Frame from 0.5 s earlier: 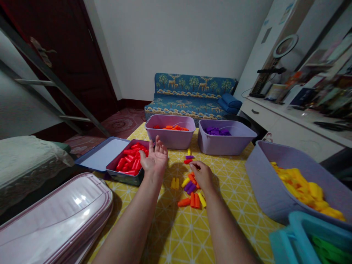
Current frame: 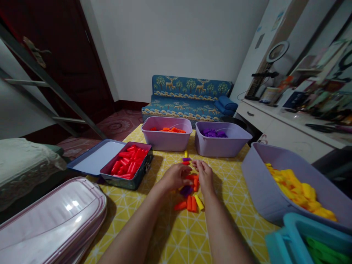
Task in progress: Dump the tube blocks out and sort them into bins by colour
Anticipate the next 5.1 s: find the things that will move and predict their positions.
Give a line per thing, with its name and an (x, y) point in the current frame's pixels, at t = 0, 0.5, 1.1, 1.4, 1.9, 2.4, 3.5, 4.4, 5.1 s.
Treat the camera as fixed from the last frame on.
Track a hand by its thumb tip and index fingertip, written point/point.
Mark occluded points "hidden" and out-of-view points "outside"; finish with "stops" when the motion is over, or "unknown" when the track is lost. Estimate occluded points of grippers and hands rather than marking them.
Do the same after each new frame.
orange tube block: hidden (184, 176) (180, 171) (178, 167) (180, 163) (173, 136) hidden hidden hidden
left hand: (192, 183)/(192, 174) (181, 170)/(183, 171) (185, 173)/(186, 167) (183, 170)/(182, 166) (183, 165)/(182, 162) (177, 138)/(177, 135) (179, 167)/(183, 163) (180, 163)/(182, 158) (142, 152)/(144, 150)
right hand: (198, 161)/(193, 162) (194, 162)/(188, 164) (196, 160)/(188, 160) (195, 160)/(190, 163) (188, 164)/(185, 162) (183, 153)/(182, 136) (189, 166)/(183, 160) (186, 163)/(183, 161) (184, 163)/(182, 162)

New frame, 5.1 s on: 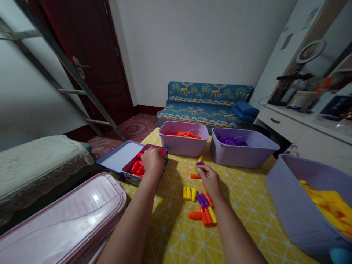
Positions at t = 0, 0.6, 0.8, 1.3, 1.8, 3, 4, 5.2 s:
orange tube block: (195, 176) (195, 176) (195, 171) (205, 167) (203, 159) hidden hidden hidden
yellow tube block: (200, 158) (200, 158) (200, 158) (200, 158) hidden hidden (209, 172) (207, 170)
purple tube block: (200, 164) (200, 164) (200, 164) (200, 164) (200, 164) hidden hidden (201, 173)
left hand: (159, 155)/(161, 153) (195, 178)/(198, 177) (193, 174)/(196, 171) (189, 160)/(193, 148) (188, 155)/(191, 140) (203, 171)/(206, 160) (205, 176)/(207, 176) (203, 176)/(206, 169)
right hand: (199, 169)/(198, 168) (202, 169)/(200, 167) (198, 171)/(196, 167) (203, 169)/(201, 166) (207, 162)/(206, 159) (208, 171)/(207, 166) (210, 173)/(207, 164) (209, 173)/(209, 168)

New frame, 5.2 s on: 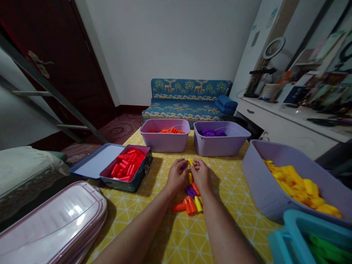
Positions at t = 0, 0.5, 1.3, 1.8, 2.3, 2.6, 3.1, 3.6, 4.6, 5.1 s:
yellow tube block: (191, 163) (222, 155) hidden hidden hidden hidden hidden hidden hidden hidden
purple tube block: (184, 166) hidden hidden (187, 166) (192, 162) (196, 160) hidden hidden hidden hidden
yellow tube block: (190, 178) (190, 178) (190, 178) (190, 178) (190, 178) (190, 178) (190, 178) (190, 178) (187, 167) (188, 169)
pair of purple tube blocks: (191, 191) (191, 191) (191, 191) (191, 191) (191, 191) (191, 191) (191, 191) (191, 191) (187, 170) (185, 174)
pair of orange tube blocks: (190, 205) (190, 205) (190, 205) (190, 205) (190, 205) (190, 205) (190, 205) (190, 205) (186, 183) (188, 183)
left hand: (186, 169)/(189, 162) (192, 164)/(196, 162) (193, 165)/(197, 164) (181, 155)/(184, 155) (192, 162)/(193, 159) (186, 162)/(189, 159) (186, 162)/(189, 160) (186, 162)/(189, 159) (181, 154)/(186, 157) (182, 163)/(186, 161)
right hand: (193, 166)/(193, 161) (220, 154)/(219, 155) (243, 147)/(240, 146) (194, 172)/(186, 163) (192, 166)/(188, 163) (193, 160)/(196, 159) (208, 134)/(214, 129) (194, 160)/(201, 150) (186, 171)/(183, 162) (190, 172)/(186, 166)

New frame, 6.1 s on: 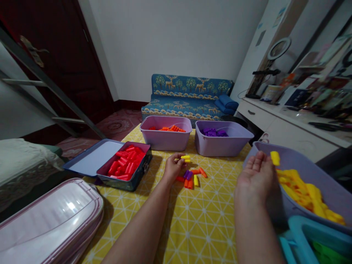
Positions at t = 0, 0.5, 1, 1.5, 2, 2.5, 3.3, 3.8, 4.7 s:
pair of yellow tube blocks: (186, 158) (187, 159) (191, 160) (272, 155) hidden hidden hidden hidden hidden
orange tube block: (195, 172) (195, 172) (195, 172) (195, 172) (195, 172) (193, 165) (192, 165) (183, 146) hidden
orange tube block: (203, 173) (203, 173) (203, 173) (203, 173) (203, 173) (201, 172) (198, 166) (199, 166) (194, 162)
left hand: (187, 158)/(185, 156) (187, 157)/(186, 156) (189, 159)/(190, 157) (190, 161)/(192, 161) (192, 175)/(197, 167) (191, 163)/(193, 164) (195, 168)/(195, 165) (185, 146)/(185, 144) (192, 164)/(195, 161)
right hand: (270, 160)/(269, 159) (223, 153)/(222, 151) (194, 160)/(195, 162) (269, 158)/(265, 156) (274, 157)/(262, 154) (198, 164)/(198, 163) (193, 168)/(193, 159) (194, 165)/(193, 163) (193, 163)/(195, 157)

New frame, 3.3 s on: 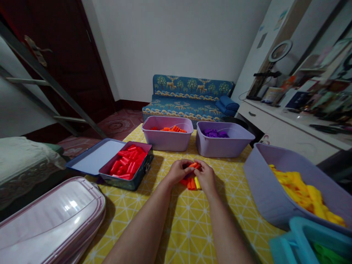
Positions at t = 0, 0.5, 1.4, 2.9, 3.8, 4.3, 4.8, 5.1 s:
pair of purple tube blocks: (186, 173) (186, 173) hidden (189, 171) (188, 162) (201, 154) hidden hidden
orange tube block: (193, 166) (184, 146) hidden hidden hidden hidden hidden hidden
pair of orange tube blocks: (191, 184) (191, 184) (191, 184) (191, 184) (191, 184) (192, 175) (188, 166) (186, 163)
left hand: (196, 169)/(195, 166) (186, 147)/(186, 144) (193, 165)/(195, 162) (193, 184)/(194, 167) (187, 162)/(190, 156) (196, 187)/(197, 174) (192, 170)/(195, 169) (190, 167)/(191, 169)
right hand: (194, 169)/(193, 160) (195, 166)/(194, 163) (194, 164)/(195, 158) (199, 160)/(196, 161) (189, 166)/(188, 160) (204, 157)/(204, 153) (214, 135)/(218, 135) (203, 151)/(201, 153)

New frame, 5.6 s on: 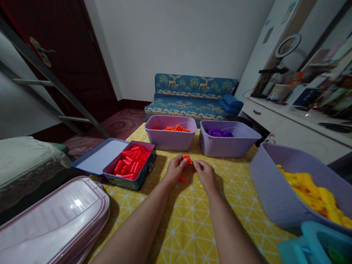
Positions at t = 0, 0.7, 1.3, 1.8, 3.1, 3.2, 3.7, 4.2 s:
pair of orange tube blocks: (187, 158) (184, 147) (180, 127) hidden hidden hidden hidden hidden
red-orange tube block: (181, 179) (181, 179) (181, 179) (181, 179) (145, 151) hidden hidden hidden
yellow tube block: (201, 186) (201, 186) (201, 186) (201, 186) (201, 186) (201, 186) (200, 178) (199, 171)
left hand: (190, 159)/(188, 164) (184, 149)/(185, 145) (182, 130)/(180, 134) (186, 169)/(188, 158) (138, 148)/(148, 140) (136, 149)/(150, 139) (205, 192)/(210, 185) (195, 171)/(198, 170)
right hand: (194, 161)/(192, 164) (195, 162)/(192, 164) (196, 160)/(194, 165) (196, 160)/(193, 164) (196, 160)/(193, 163) (196, 160)/(193, 163) (219, 156)/(205, 159) (202, 157)/(196, 161)

